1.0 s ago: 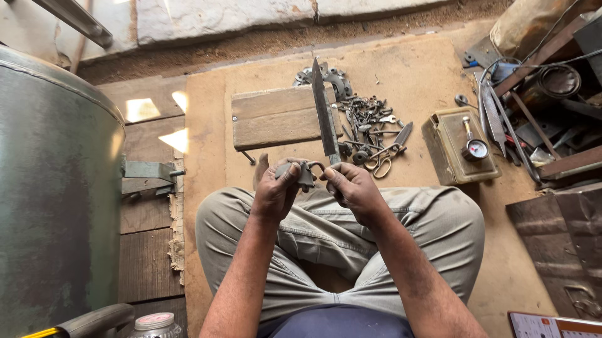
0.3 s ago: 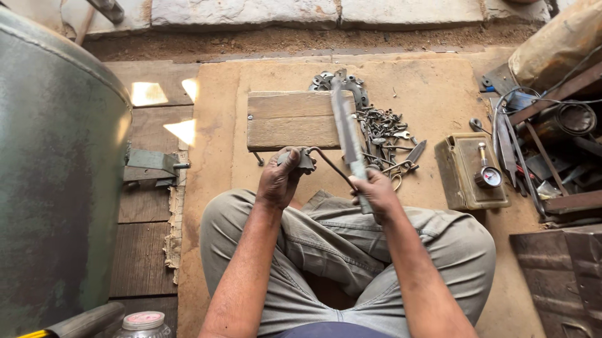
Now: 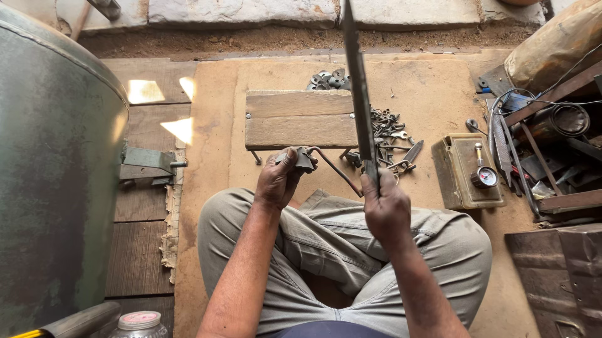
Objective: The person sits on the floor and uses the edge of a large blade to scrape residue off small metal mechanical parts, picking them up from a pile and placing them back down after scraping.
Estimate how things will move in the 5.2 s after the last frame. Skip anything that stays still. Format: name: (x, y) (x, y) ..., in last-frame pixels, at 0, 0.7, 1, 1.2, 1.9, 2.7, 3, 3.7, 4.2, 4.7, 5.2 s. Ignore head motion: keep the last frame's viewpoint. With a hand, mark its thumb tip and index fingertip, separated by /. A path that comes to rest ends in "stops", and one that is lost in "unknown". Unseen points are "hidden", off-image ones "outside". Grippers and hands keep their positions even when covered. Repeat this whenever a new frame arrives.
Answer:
large dark steel blade: (360, 103) (310, 123) (310, 130) (313, 146) (312, 131) (320, 156) (324, 153) (324, 131) (317, 142) (324, 149) (324, 172)
small gray metal lock part: (298, 160) (304, 165) (305, 166) (300, 161) (306, 167) (304, 164) (309, 168) (305, 163) stops
bent rusty metal rod: (337, 170) hidden hidden hidden hidden hidden hidden (328, 182) (331, 190) (332, 197) (322, 186)
left hand: (290, 150)/(304, 155) (303, 158)/(313, 158) (306, 159)/(315, 159) (300, 156)/(309, 156) (309, 160)/(315, 161) (305, 157)/(313, 157) (314, 161)/(321, 165) (302, 152)/(312, 154) (303, 152)/(314, 151) (304, 152)/(312, 150) (303, 152)/(309, 149)
right hand: (365, 178)/(368, 181) (336, 190)/(344, 194) (337, 195)/(345, 197) (342, 212)/(350, 216) (334, 188)/(342, 192) (349, 224)/(359, 228) (354, 224)/(363, 228) (341, 195)/(346, 205) (341, 210)/(347, 219) (344, 218)/(348, 228) (352, 239)/(361, 247)

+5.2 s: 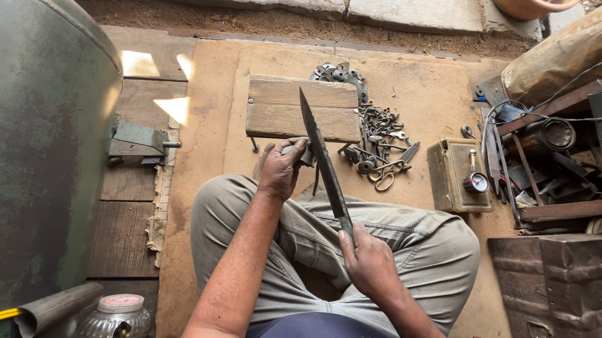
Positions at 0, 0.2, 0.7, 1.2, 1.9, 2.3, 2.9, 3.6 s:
large dark steel blade: (324, 164) (325, 159) (321, 132) (333, 127) (336, 132) stops
small gray metal lock part: (300, 152) (301, 155) (305, 157) (305, 154) (307, 164) (308, 171) (311, 178) (340, 159)
bent rusty metal rod: (316, 178) (316, 185) (315, 188) (314, 176) (322, 184) (333, 197) (326, 174) (343, 204)
left hand: (299, 143)/(306, 141) (304, 145)/(307, 143) (309, 148)/(314, 146) (302, 143)/(309, 142) (311, 145)/(310, 151) (305, 143)/(319, 156) (319, 149)/(320, 175) (331, 167)/(332, 158)
right hand: (343, 234)/(351, 242) (340, 225)/(350, 231) (332, 191)/(339, 202) (337, 173)/(335, 183) (360, 166)/(369, 158) (326, 172)/(321, 182) (327, 181)/(326, 174) (349, 169)/(335, 170)

